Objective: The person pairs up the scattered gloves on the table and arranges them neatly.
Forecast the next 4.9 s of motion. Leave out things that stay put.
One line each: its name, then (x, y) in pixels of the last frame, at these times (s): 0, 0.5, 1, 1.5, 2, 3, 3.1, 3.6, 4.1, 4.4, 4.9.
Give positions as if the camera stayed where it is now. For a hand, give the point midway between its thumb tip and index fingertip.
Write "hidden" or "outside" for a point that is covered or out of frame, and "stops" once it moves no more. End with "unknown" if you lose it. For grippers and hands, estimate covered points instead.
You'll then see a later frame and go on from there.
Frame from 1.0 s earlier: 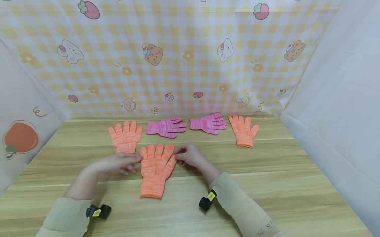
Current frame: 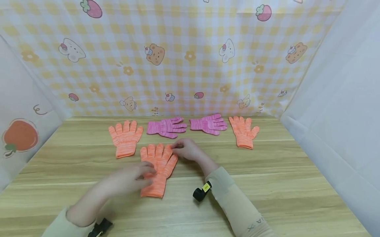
left hand: (152, 179) (156, 196) (155, 200) stops
right hand: (169, 149) (165, 148) (165, 151) (162, 148) (156, 151) (155, 153) (155, 154) (156, 152) (156, 151) (152, 150) (146, 156)

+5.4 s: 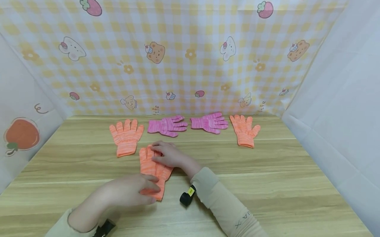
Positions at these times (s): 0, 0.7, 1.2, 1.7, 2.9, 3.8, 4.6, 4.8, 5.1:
right hand: (148, 153) (148, 154) (148, 153) (149, 153) (146, 143) (143, 133) (135, 136) (133, 138) (131, 139)

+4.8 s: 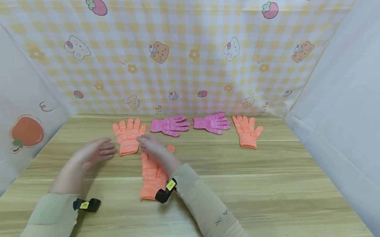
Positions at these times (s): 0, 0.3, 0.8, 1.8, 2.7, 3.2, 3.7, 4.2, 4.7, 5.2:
orange knit glove: (129, 137) (129, 137) (129, 136) (128, 134) (130, 135) (133, 137) (140, 137) (147, 136) (151, 136) (156, 136)
left hand: (106, 138) (108, 139) (111, 139) (111, 136) (113, 135) (119, 138) (125, 143) (132, 142) (140, 144) (144, 137)
right hand: (135, 137) (134, 138) (134, 137) (133, 137) (137, 134) (138, 133) (142, 130) (147, 126) (151, 124) (159, 125)

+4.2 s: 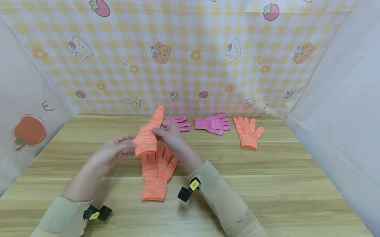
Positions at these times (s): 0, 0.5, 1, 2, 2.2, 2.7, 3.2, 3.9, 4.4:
orange knit glove: (148, 136) (153, 136) (157, 136) (173, 143) (178, 145) (186, 154) (192, 160) (196, 165) (195, 168)
left hand: (133, 142) (141, 144) (145, 136) (161, 137) (165, 139) (175, 146) (180, 153) (185, 159) (186, 163)
right hand: (148, 126) (153, 124) (160, 126) (179, 140) (183, 144) (191, 151) (197, 153) (201, 158) (202, 160)

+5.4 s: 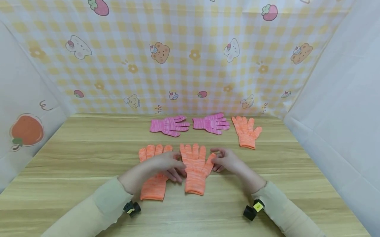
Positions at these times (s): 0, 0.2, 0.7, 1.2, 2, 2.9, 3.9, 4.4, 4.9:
left hand: (181, 160) (181, 160) (191, 181) (194, 192) (197, 189) (213, 159) (227, 139) (231, 135) (256, 124)
right hand: (209, 155) (210, 154) (206, 156) (203, 166) (205, 164) (229, 137) (254, 128) (260, 129) (264, 131)

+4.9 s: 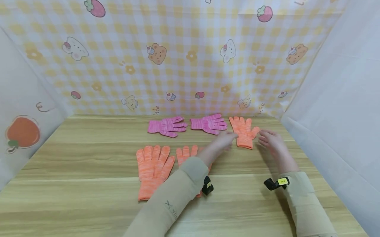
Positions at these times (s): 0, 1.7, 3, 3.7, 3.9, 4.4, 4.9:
left hand: (254, 124) (242, 131) (239, 136) (241, 133) (241, 131) (238, 129) (236, 130)
right hand: (261, 131) (257, 134) (255, 133) (257, 129) (257, 129) (252, 125) (249, 127)

